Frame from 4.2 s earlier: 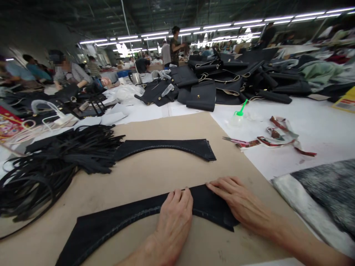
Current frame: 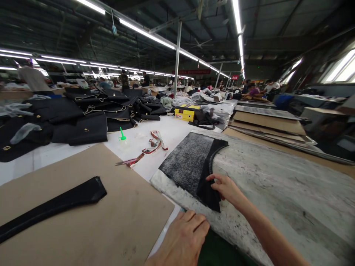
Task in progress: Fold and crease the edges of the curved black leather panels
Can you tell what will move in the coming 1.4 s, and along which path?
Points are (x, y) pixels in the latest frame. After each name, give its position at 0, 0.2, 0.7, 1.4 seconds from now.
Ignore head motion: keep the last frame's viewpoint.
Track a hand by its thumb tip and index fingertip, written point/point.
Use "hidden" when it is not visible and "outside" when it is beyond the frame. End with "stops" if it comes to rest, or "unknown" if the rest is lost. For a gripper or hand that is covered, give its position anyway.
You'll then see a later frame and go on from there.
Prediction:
left hand: (201, 235)/(210, 227) (215, 239)/(218, 222) (224, 237)/(224, 221) (234, 227)/(225, 207)
right hand: (213, 185)/(207, 180) (211, 181)/(206, 179) (223, 194)/(207, 189) (209, 178)/(209, 182)

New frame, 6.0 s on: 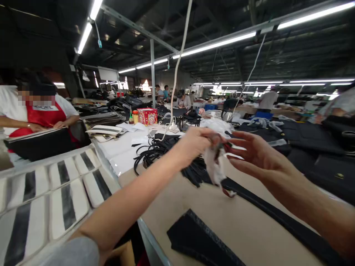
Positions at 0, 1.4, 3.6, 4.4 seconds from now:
curved black leather panel: (214, 250) (214, 250) outside outside
red and white tape scraps: (216, 164) (156, 183) stops
left hand: (218, 145)/(227, 145) (194, 182)/(198, 181) unknown

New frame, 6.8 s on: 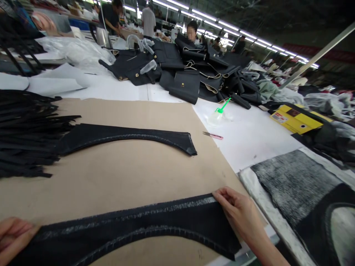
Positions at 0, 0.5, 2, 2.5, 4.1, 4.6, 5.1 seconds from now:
curved black leather panel: (141, 224) (138, 224) (140, 225) (143, 223) (110, 227) (122, 222) (120, 223)
right hand: (215, 192)/(217, 201) (214, 196)/(219, 202) (228, 185)/(230, 184) (177, 226)/(154, 211) unknown

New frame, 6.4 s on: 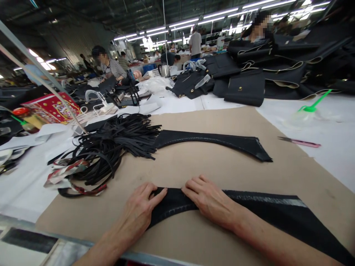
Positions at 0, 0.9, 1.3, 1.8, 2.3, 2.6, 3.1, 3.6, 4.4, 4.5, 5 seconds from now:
curved black leather panel: (206, 201) (212, 199) (206, 198) (206, 198) (197, 198) (199, 200) (202, 199) (205, 200) (208, 200) stops
left hand: (152, 198)/(168, 190) (161, 196)/(173, 185) (171, 201)/(185, 188) (169, 199)/(184, 190) (175, 198)/(188, 189) (176, 202)/(191, 191) (176, 202)/(195, 191) (196, 206)/(211, 194) (205, 202)/(222, 195) (213, 204)/(229, 195) (226, 207)/(241, 197)
right hand: (190, 195)/(185, 196) (186, 194)/(182, 193) (202, 191)/(201, 194) (205, 197)/(199, 195) (196, 194)/(194, 196) (203, 197)/(199, 196) (223, 201)/(215, 197) (223, 203)/(216, 197) (249, 207)/(237, 200) (249, 207)/(238, 201) (272, 202)/(261, 203)

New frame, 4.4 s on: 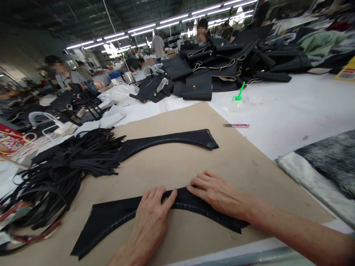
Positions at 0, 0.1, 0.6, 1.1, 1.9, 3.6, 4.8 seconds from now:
left hand: (161, 203)/(177, 191) (167, 202)/(181, 189) (179, 201)/(192, 187) (183, 198)/(200, 184) (186, 199)/(204, 185) (113, 209)/(116, 195) (211, 190)/(212, 191)
right hand: (197, 194)/(188, 191) (196, 195)/(189, 192) (212, 184)/(207, 187) (221, 187)/(211, 186) (233, 185)/(215, 181) (226, 188)/(221, 175) (226, 188)/(225, 187)

